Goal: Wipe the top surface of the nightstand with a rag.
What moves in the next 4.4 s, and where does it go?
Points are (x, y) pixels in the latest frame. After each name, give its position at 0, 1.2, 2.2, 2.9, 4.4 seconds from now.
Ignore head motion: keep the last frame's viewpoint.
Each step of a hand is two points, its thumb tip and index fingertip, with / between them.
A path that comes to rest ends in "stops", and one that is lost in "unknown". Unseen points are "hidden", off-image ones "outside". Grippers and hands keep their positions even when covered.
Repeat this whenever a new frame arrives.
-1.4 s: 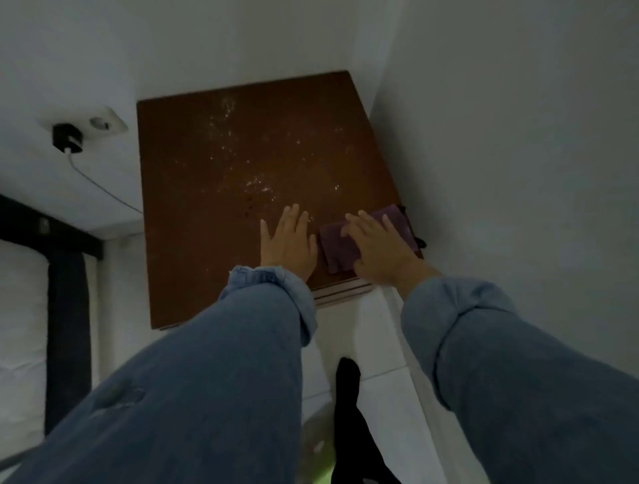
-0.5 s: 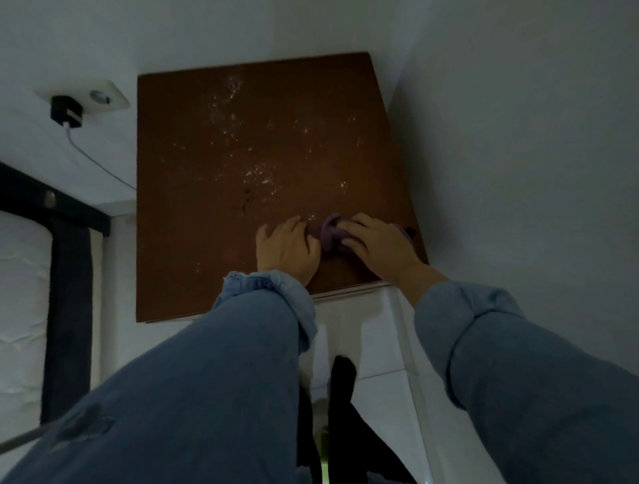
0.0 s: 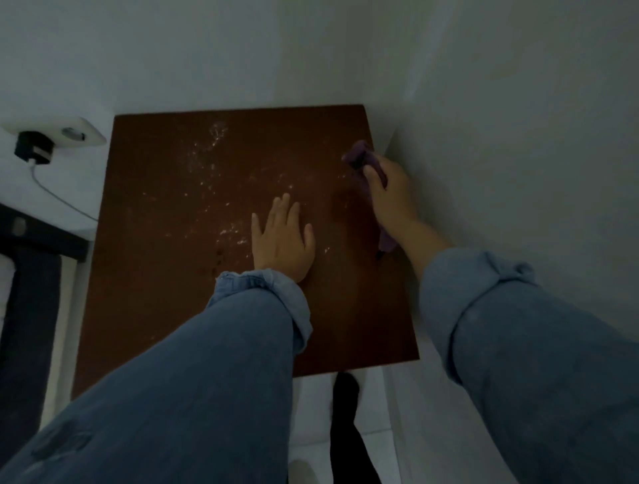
purple rag: (371, 185) (358, 191) (368, 248) (406, 386) (315, 124)
left hand: (308, 223)/(295, 200) (312, 209)/(291, 180) (324, 282)/(314, 247) (325, 284)/(313, 250) (281, 208)/(269, 176)
right hand: (365, 162)/(364, 156) (351, 198)/(349, 182) (363, 253)/(358, 238) (384, 370)/(376, 365) (308, 125)/(298, 108)

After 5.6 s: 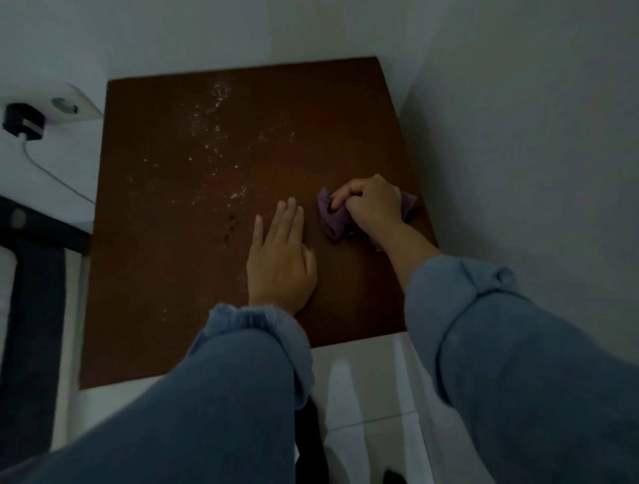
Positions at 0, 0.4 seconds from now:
purple rag: (361, 212) (378, 275)
left hand: (306, 245)/(299, 206) (303, 268)/(300, 228)
right hand: (352, 204)/(335, 210) (362, 271)/(342, 274)

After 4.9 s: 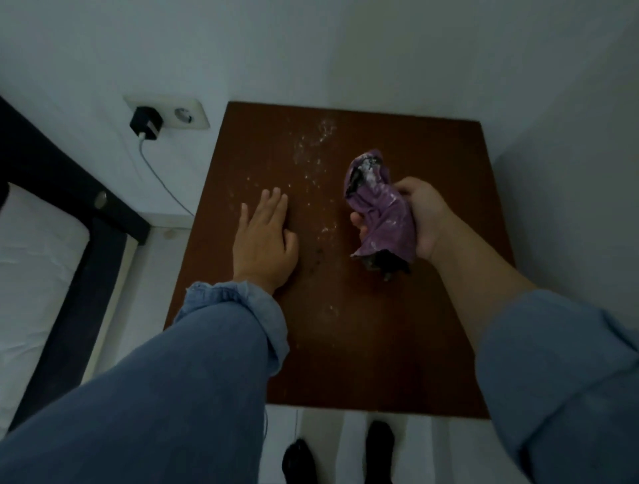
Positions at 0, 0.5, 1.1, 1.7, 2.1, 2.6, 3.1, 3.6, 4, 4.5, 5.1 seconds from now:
purple rag: (381, 212) (337, 85) (335, 122) (343, 204) (343, 203) (341, 275) (346, 368) (354, 402) (375, 341) (338, 222) (327, 129)
left hand: (288, 227)/(283, 190) (293, 195)/(283, 162) (294, 194)/(282, 162) (292, 203)/(286, 167) (278, 303)/(277, 257) (269, 304)/(273, 262) (264, 299)/(271, 262) (264, 299)/(271, 261) (269, 305)/(273, 267) (255, 238)/(255, 205) (251, 202)/(248, 172)
right hand: (385, 187)/(358, 193) (327, 103)/(316, 74) (317, 120)/(310, 107) (324, 202)/(312, 180) (322, 199)/(313, 179) (316, 272)/(303, 249) (319, 375)/(305, 345) (328, 409)/(309, 381) (355, 314)/(346, 293) (333, 181)/(336, 172) (323, 110)/(328, 93)

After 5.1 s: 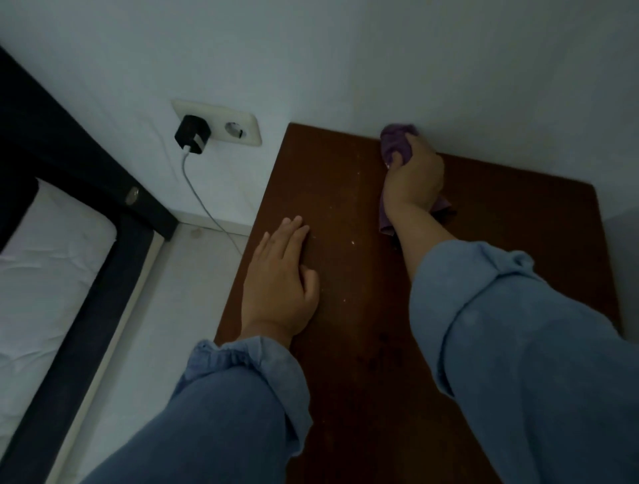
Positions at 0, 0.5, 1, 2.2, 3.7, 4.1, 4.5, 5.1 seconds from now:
purple rag: (401, 175) (363, 159) (350, 243) (333, 377) (310, 299) (330, 193) (315, 144) (289, 233)
left hand: (305, 264)/(305, 223) (305, 262)/(305, 221) (302, 266)/(295, 219) (244, 423)/(260, 354) (238, 287)/(229, 245) (251, 285)/(238, 244) (251, 290)/(237, 243) (250, 291)/(239, 244)
right hand: (402, 152)/(411, 131) (353, 143)/(348, 119) (338, 233)/(328, 206) (316, 362)/(308, 329) (305, 268)/(309, 249) (321, 159)/(320, 149) (310, 136)/(307, 108) (281, 229)/(259, 202)

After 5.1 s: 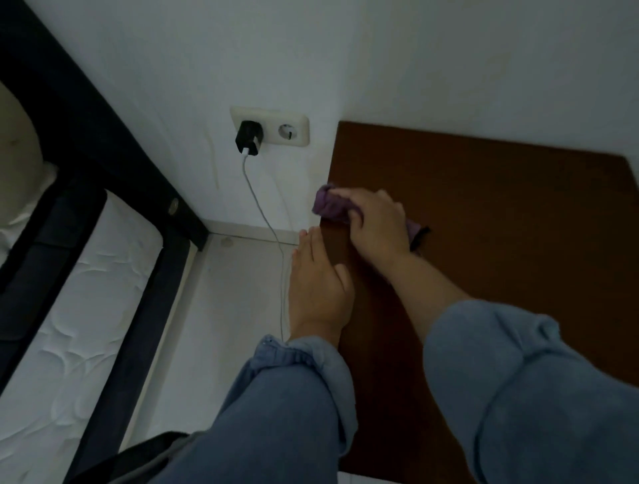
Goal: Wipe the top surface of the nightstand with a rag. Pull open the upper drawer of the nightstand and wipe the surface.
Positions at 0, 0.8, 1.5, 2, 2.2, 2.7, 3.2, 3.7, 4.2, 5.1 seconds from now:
purple rag: (359, 214) (357, 229) (354, 305) (351, 336) (347, 380) (350, 463) outside outside outside outside
left hand: (335, 265)/(315, 226) (314, 367)/(299, 312) (326, 467)/(286, 395) (314, 448)/(293, 403) (312, 451)/(295, 415) (307, 449)/(294, 430) (328, 472)/(289, 427) (368, 479)/(289, 411) outside/(303, 428) outside
right hand: (352, 210)/(331, 188) (353, 223)/(329, 202) (345, 307)/(319, 279) (344, 329)/(313, 303) (338, 375)/(304, 348) (338, 455)/(297, 430) outside outside outside outside

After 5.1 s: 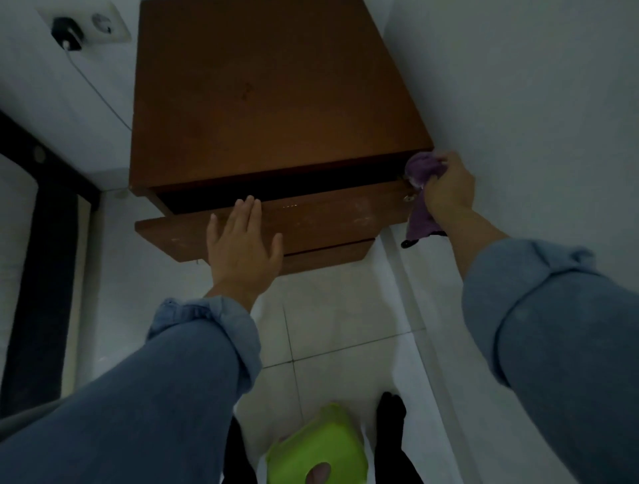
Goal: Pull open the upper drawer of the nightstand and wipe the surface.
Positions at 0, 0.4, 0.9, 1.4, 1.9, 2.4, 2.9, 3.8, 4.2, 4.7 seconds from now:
purple rag: (423, 195) (334, 215) (300, 219) (243, 232) (180, 260) (194, 199) (189, 197) (207, 212) (223, 223) (277, 197)
wooden drawer with keyhole: (292, 225) (292, 225) (292, 225) (292, 225) (292, 222) (292, 201) (296, 193) stops
left hand: (277, 231)/(254, 197) (273, 243)/(253, 200) (223, 263)/(198, 215) (156, 244)/(134, 225) (119, 245)/(132, 226) (133, 219)/(139, 203) (131, 207)/(149, 201) (140, 220)/(158, 213) (150, 228)/(162, 216) (245, 256)/(242, 231)
right hand: (436, 177)/(434, 158) (344, 199)/(340, 174) (306, 212)/(309, 179) (248, 224)/(247, 191) (184, 251)/(158, 235) (192, 210)/(158, 202) (181, 206)/(152, 194) (203, 222)/(170, 214) (215, 234)/(185, 233) (270, 200)/(238, 196)

